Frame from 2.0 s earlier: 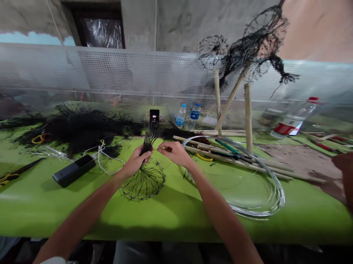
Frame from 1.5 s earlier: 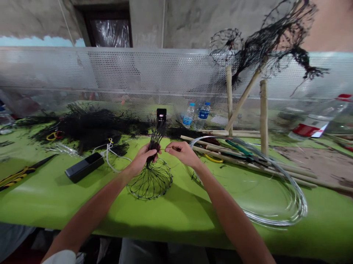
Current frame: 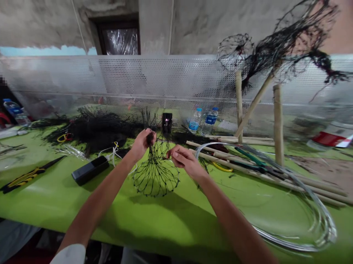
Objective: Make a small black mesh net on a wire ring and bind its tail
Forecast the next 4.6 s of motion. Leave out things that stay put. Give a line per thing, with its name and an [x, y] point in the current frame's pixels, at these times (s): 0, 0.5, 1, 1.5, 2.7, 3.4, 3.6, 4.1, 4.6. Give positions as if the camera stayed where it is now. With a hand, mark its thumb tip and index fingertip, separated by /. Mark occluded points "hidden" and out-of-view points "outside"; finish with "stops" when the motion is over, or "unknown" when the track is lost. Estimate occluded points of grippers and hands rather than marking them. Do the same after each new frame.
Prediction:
reddish-brown twine: [167, 155] [165, 162] stops
left hand: [152, 127]/[150, 134] [166, 133]/[168, 133] [167, 152]/[167, 152] [165, 152]/[161, 150] [159, 152]/[164, 153] [162, 151]/[162, 149] [160, 148]/[160, 147] [166, 155]/[165, 153] [163, 150]/[162, 147]
right hand: [173, 152]/[172, 157] [166, 161]/[167, 164] [164, 160]/[165, 164] [164, 152]/[164, 153] [166, 155]/[169, 155] [166, 155]/[171, 150] [169, 153]/[166, 153] [163, 154]/[163, 151] [172, 150]/[173, 152]

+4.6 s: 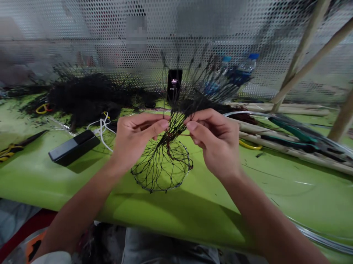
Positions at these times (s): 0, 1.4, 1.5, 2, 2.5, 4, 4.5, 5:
black mesh net on wire ring: [163, 158] [161, 160] [162, 159] [161, 160] [161, 165] [162, 171] [162, 169] [162, 167]
reddish-brown twine: [168, 142] [166, 148] [166, 147] [164, 139] [170, 127] [178, 120] [176, 124] [174, 126]
left hand: [170, 122]/[168, 117] [174, 127]/[170, 119] [171, 123]/[167, 117] [166, 123]/[164, 125] [168, 125]/[167, 126] [170, 133]/[175, 127] [173, 127]/[176, 124] [172, 123]/[168, 125]
right hand: [185, 121]/[187, 124] [180, 124]/[181, 127] [180, 125]/[180, 125] [175, 128]/[174, 124] [180, 126]/[172, 122] [174, 126]/[178, 116] [176, 125]/[184, 120] [176, 125]/[183, 121]

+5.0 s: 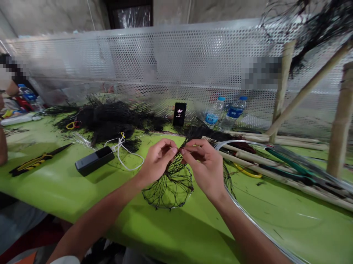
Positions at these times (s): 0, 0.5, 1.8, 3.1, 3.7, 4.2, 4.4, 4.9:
black mesh net on wire ring: [169, 183] [167, 177] [168, 175] [168, 176] [168, 176] [168, 175] [172, 186] [177, 188]
reddish-brown twine: [180, 150] [174, 144] [134, 129] [159, 147] [147, 215] [150, 214] [151, 218] [150, 219]
left hand: [178, 147]/[175, 148] [161, 140]/[165, 125] [58, 110]/[72, 104] [156, 143]/[149, 151] [172, 151]/[173, 150] [169, 144]/[169, 150] [182, 162]/[191, 157] [187, 173]/[186, 172]
right hand: [181, 149]/[187, 146] [180, 149]/[182, 149] [184, 146]/[186, 146] [187, 145]/[190, 145] [186, 146]/[188, 146] [188, 145]/[194, 143] [187, 145]/[201, 145] [184, 152]/[189, 149]

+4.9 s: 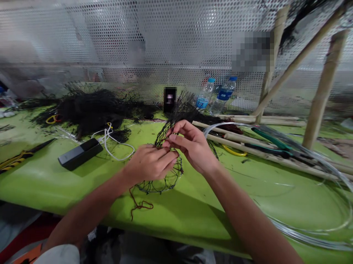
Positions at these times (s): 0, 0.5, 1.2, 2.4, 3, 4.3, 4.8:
black mesh net on wire ring: [164, 172] [157, 167] [156, 166] [157, 165] stops
left hand: [174, 157]/[174, 156] [167, 147]/[163, 117] [168, 141]/[167, 138] [168, 140]/[170, 143] [168, 139]/[171, 136] [162, 133]/[179, 131] [166, 133]/[175, 128]
right hand: [169, 136]/[175, 133] [164, 140]/[172, 136] [167, 141]/[172, 141] [169, 136]/[166, 140] [167, 134]/[167, 135] [171, 142]/[165, 130] [166, 141]/[165, 131]

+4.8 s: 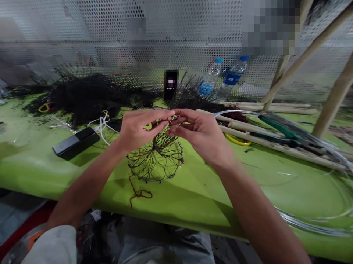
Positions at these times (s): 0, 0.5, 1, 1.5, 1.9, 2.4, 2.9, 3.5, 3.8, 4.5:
left hand: [166, 120]/[176, 113] [166, 117]/[173, 115] [165, 121]/[167, 115] [162, 121]/[169, 117] [160, 123]/[172, 125] [162, 125]/[171, 122] [160, 124]/[171, 115] [154, 121]/[164, 114] [151, 121]/[162, 119] [157, 133]/[150, 132]
right hand: [166, 129]/[164, 118] [164, 126]/[182, 119] [164, 118]/[181, 123] [165, 123]/[172, 123] [166, 121]/[174, 120] [166, 124]/[172, 114] [164, 124]/[170, 117] [170, 121]/[175, 116] [168, 123]/[173, 118] [169, 123]/[174, 120]

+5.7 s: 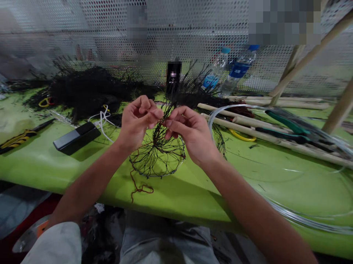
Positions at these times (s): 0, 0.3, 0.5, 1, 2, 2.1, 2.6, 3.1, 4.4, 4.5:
black mesh net on wire ring: [158, 149] [159, 149] [159, 149] [159, 150] [170, 144] [169, 144] [172, 152] [180, 144] stops
reddish-brown twine: [138, 188] [138, 188] [138, 187] [138, 188] [150, 174] [150, 173] [148, 179] [159, 169] [170, 118] [170, 111]
left hand: [166, 109]/[139, 113] [138, 77]/[144, 110] [136, 78]/[142, 109] [138, 94]/[157, 96] [127, 83]/[142, 61] [135, 82]/[152, 60] [155, 66]/[192, 53] [153, 106]/[166, 106] [149, 104]/[160, 115] [126, 96]/[139, 108]
right hand: [162, 121]/[171, 119] [163, 122]/[171, 121] [162, 123]/[169, 121] [162, 123]/[169, 122] [176, 118]/[172, 120] [172, 124]/[161, 129] [166, 121]/[171, 129] [180, 102]/[173, 117] [205, 86]/[191, 112] [203, 88]/[188, 113]

